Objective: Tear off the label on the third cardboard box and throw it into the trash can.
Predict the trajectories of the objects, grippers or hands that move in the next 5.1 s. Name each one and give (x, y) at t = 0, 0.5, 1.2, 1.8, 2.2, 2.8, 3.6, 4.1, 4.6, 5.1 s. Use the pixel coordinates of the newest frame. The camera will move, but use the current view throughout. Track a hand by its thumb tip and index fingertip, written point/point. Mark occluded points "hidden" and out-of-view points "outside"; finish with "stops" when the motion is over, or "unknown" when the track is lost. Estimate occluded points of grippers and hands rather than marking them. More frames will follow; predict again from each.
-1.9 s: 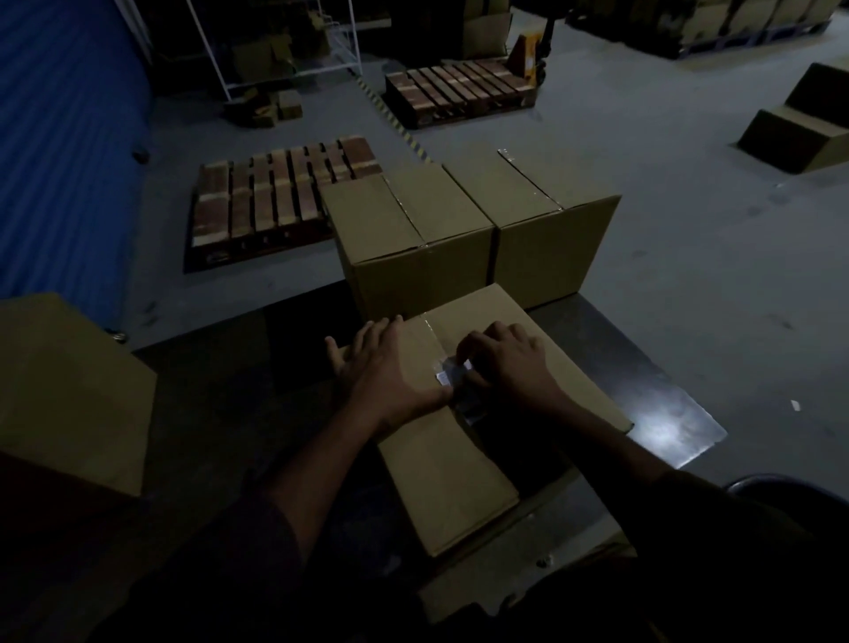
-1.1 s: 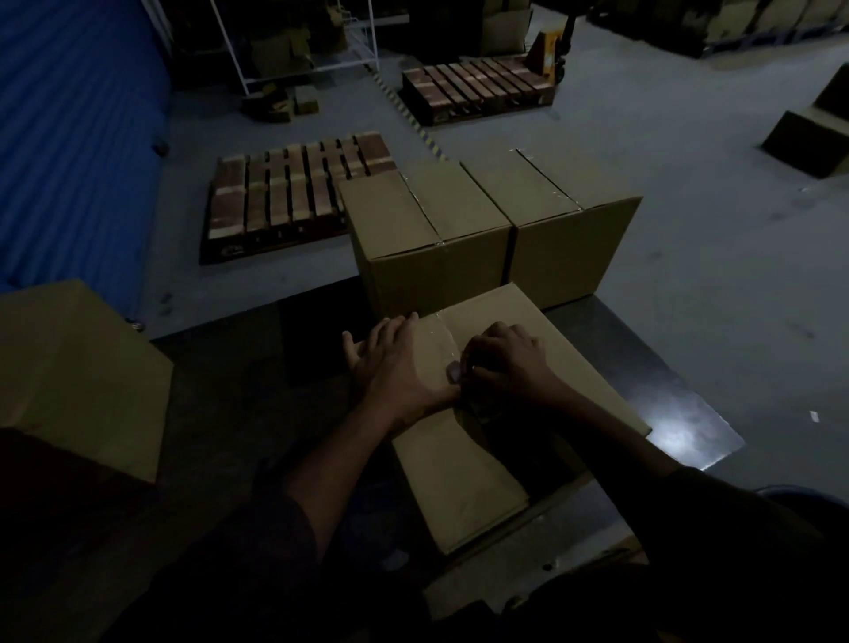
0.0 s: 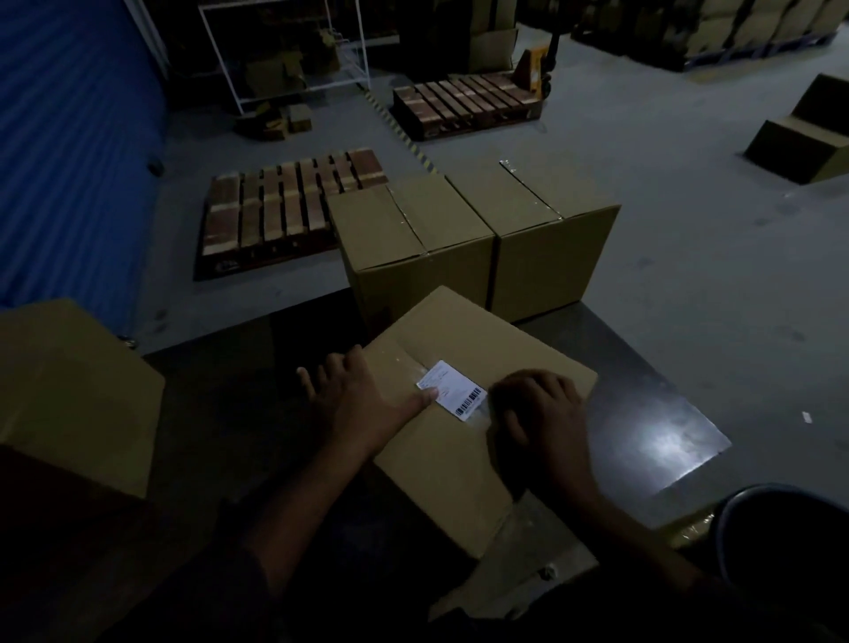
left hand: (440, 384)/(359, 342) (456, 383)/(371, 328) (455, 385)/(373, 330) (456, 388)/(374, 331) (457, 387)/(374, 331) (451, 384)/(375, 334) (457, 378)/(379, 323) stops
right hand: (502, 400)/(497, 386) (460, 373)/(449, 357) (467, 370)/(461, 368) (484, 378)/(477, 372) (491, 376)/(485, 370) (513, 403)/(524, 369) (483, 379)/(481, 364) (479, 371)/(478, 366) (473, 389)/(480, 367) (487, 361)/(481, 352)

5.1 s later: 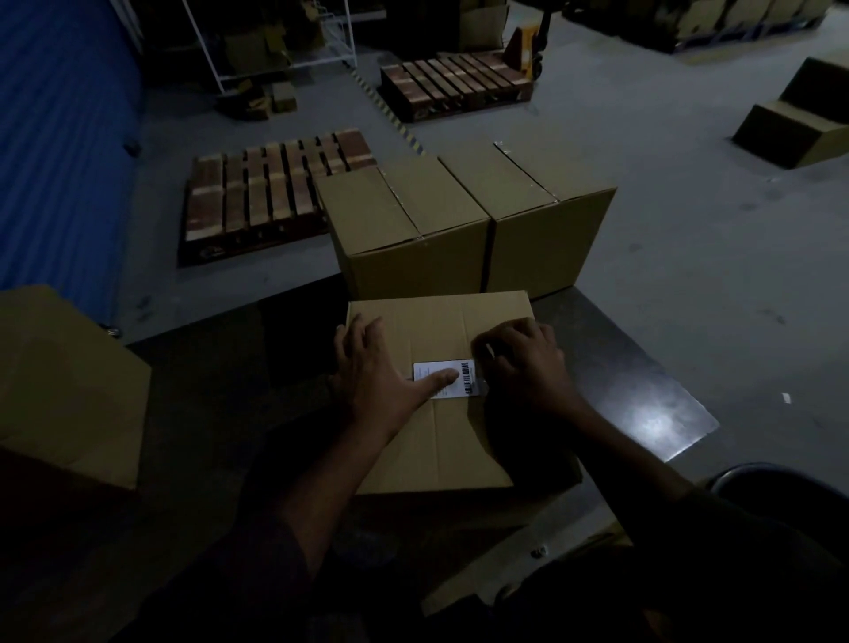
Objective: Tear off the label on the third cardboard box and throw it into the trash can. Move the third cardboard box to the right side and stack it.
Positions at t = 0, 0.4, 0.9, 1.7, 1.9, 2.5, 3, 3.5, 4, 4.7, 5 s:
brown cardboard box: (455, 406) (454, 406) (452, 407) (453, 406) (457, 405) (408, 398) (408, 398) (408, 398) (408, 398) (456, 397) (453, 403)
white barcode label: (446, 379) (446, 379) (448, 377) (439, 379) (472, 359) (710, 484) outside (787, 639) hidden hidden hidden
left hand: (451, 364)/(379, 313) (438, 341)/(376, 316) (438, 342)/(378, 318) (387, 358)/(382, 319) (381, 358)/(385, 320) (620, 425)/(629, 385) (796, 545)/(798, 524) (769, 534)/(763, 512) (674, 433)/(678, 411) (427, 399)/(429, 376) (387, 392)/(374, 367)
right hand: (484, 347)/(478, 337) (475, 357)/(480, 350) (462, 355)/(478, 352) (464, 351)/(468, 359) (515, 350)/(511, 354) (737, 506)/(740, 513) outside (827, 620)/(827, 621) (678, 430)/(672, 425) (447, 412)/(444, 368) (507, 398)/(527, 367)

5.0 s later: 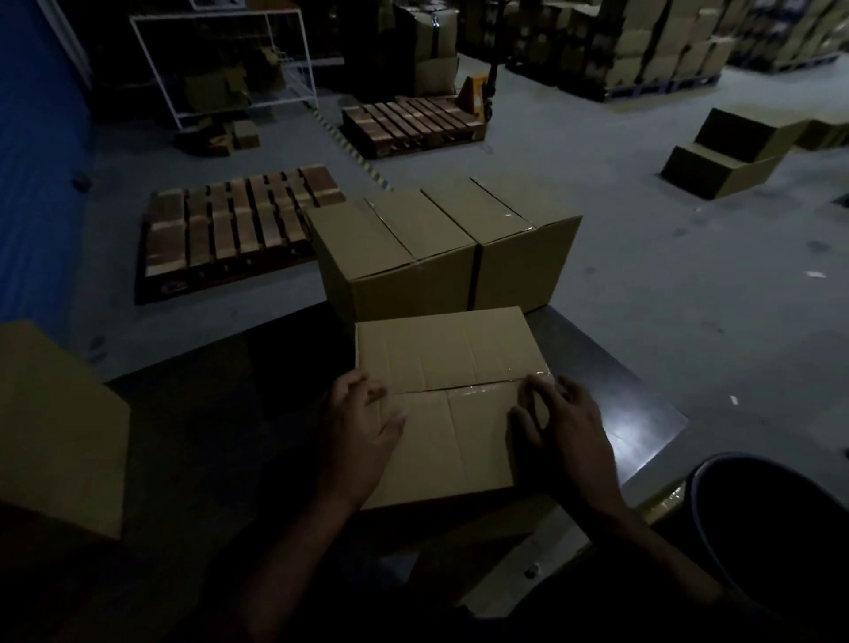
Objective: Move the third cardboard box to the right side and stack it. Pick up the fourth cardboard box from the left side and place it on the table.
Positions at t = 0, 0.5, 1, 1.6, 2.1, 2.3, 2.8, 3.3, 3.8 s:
brown cardboard box: (455, 418) (335, 402) (266, 236) (505, 139) (517, 154) (514, 155) (518, 145) stops
left hand: (399, 408)/(384, 385) (209, 368)/(191, 354) (63, 119)/(95, 119) (492, 17)/(442, 41) (496, 62)/(467, 79) (491, 68)/(482, 82) (456, 100)/(416, 83) (123, 275)/(54, 263) outside
right hand: (515, 405)/(529, 376) (415, 372)/(435, 322) (395, 203)/(421, 138) (604, 54)/(610, 36) (600, 59)/(605, 52) (602, 58)/(597, 56) (487, 136)/(477, 111) (160, 266)/(141, 254) outside

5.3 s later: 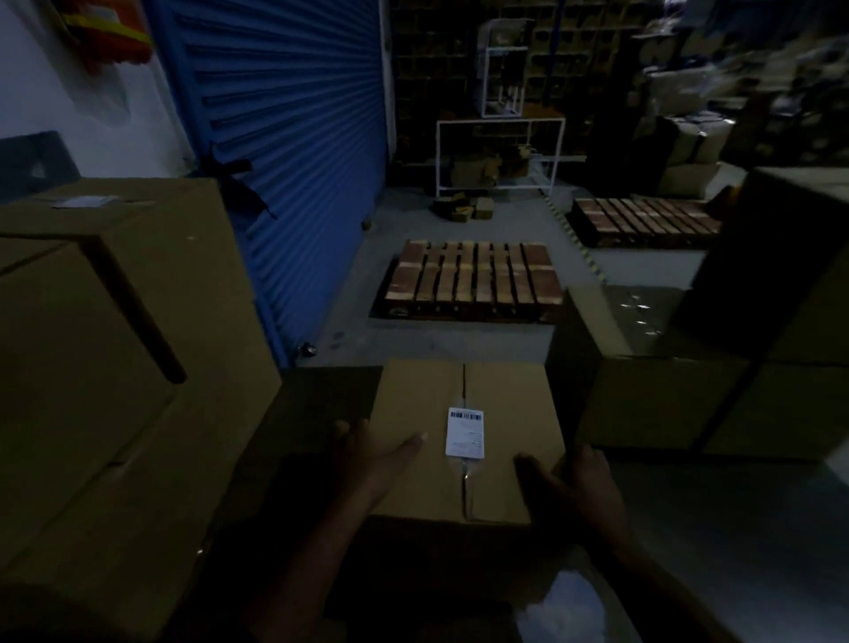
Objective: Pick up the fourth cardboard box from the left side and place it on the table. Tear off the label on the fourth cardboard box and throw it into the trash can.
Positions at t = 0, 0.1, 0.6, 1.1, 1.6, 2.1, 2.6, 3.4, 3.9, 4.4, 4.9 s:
brown cardboard box: (464, 457) (532, 483) (789, 579) (785, 547) (739, 537) (752, 535) (770, 544) (775, 543) (772, 554) (761, 543) (762, 546)
white barcode label: (466, 434) (519, 451) (731, 535) (740, 522) (740, 522) (740, 522) (740, 522) (725, 523) (740, 532) stops
left hand: (425, 428)/(367, 415) (482, 443)/(420, 429) (737, 538)/(605, 441) (731, 498)/(638, 422) (727, 504)/(649, 421) (728, 505)/(645, 423) (722, 504)/(638, 417) (681, 484)/(618, 418) (725, 503)/(617, 407) (735, 504)/(633, 414) (735, 505)/(629, 416)
right hand: (522, 452)/(559, 449) (583, 472)/(618, 473) (802, 608)/outside (747, 543)/(756, 519) (750, 527)/(746, 498) (743, 505)/(737, 489) (756, 515)/(740, 508) (789, 570)/(789, 547) (754, 502)/(747, 492) (738, 513)/(731, 482) (735, 505)/(727, 495)

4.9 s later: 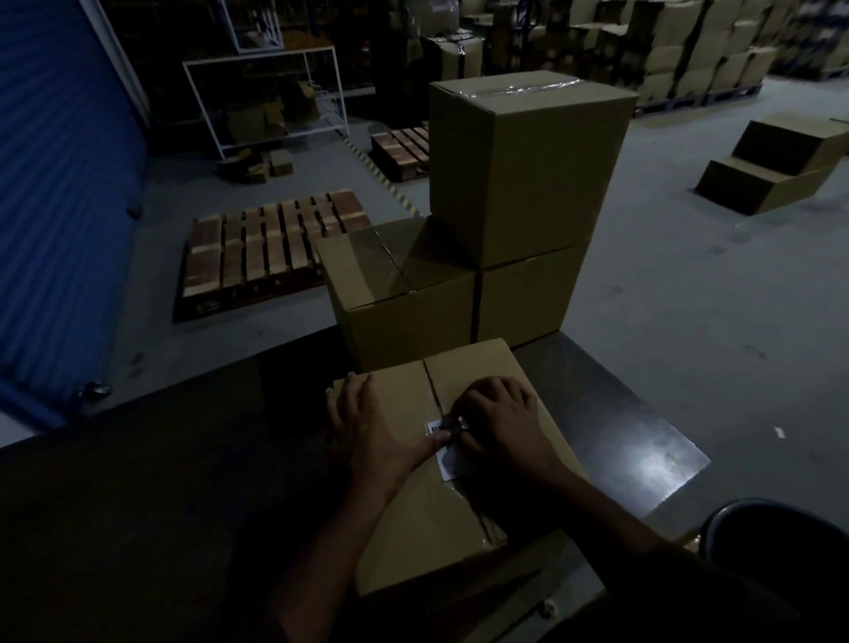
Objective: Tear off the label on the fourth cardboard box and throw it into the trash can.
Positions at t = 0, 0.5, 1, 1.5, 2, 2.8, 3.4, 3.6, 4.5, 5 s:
brown cardboard box: (448, 467) (458, 465) (447, 465) (434, 471) (435, 470) (436, 472) (437, 471) (436, 471) (413, 475) (414, 476)
white barcode label: (452, 448) (452, 448) (447, 441) (433, 456) stops
left hand: (453, 422)/(370, 368) (456, 424)/(369, 353) (429, 420)/(355, 377) (443, 423)/(368, 367) (442, 426)/(370, 369) (443, 424)/(370, 370) (442, 425)/(370, 370) (442, 423)/(369, 370) (399, 443)/(310, 399) (427, 418)/(341, 375)
right hand: (453, 422)/(457, 410) (481, 443)/(485, 427) (477, 437)/(467, 420) (449, 423)/(444, 414) (450, 423)/(450, 414) (444, 425)/(442, 408) (462, 424)/(462, 419) (464, 425)/(465, 417) (445, 424)/(448, 415) (437, 432)/(440, 414)

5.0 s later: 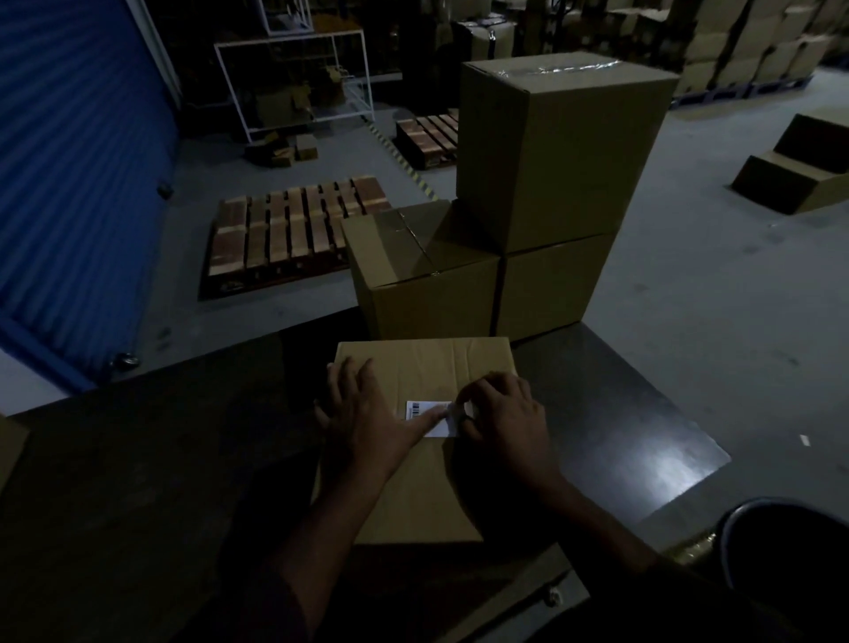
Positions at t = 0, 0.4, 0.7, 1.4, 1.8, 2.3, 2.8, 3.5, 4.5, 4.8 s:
left hand: (448, 394)/(364, 350) (443, 399)/(367, 353) (395, 373)/(343, 351) (413, 413)/(339, 355) (450, 402)/(372, 349) (449, 404)/(375, 349) (448, 402)/(372, 348) (438, 412)/(365, 365) stops
right hand: (456, 409)/(459, 393) (468, 412)/(475, 402) (485, 453)/(498, 412) (467, 410)/(465, 385) (459, 404)/(463, 391) (469, 418)/(468, 406) (472, 433)/(475, 425) (463, 398)/(463, 391) (452, 373)/(448, 369) (456, 375)/(440, 377)

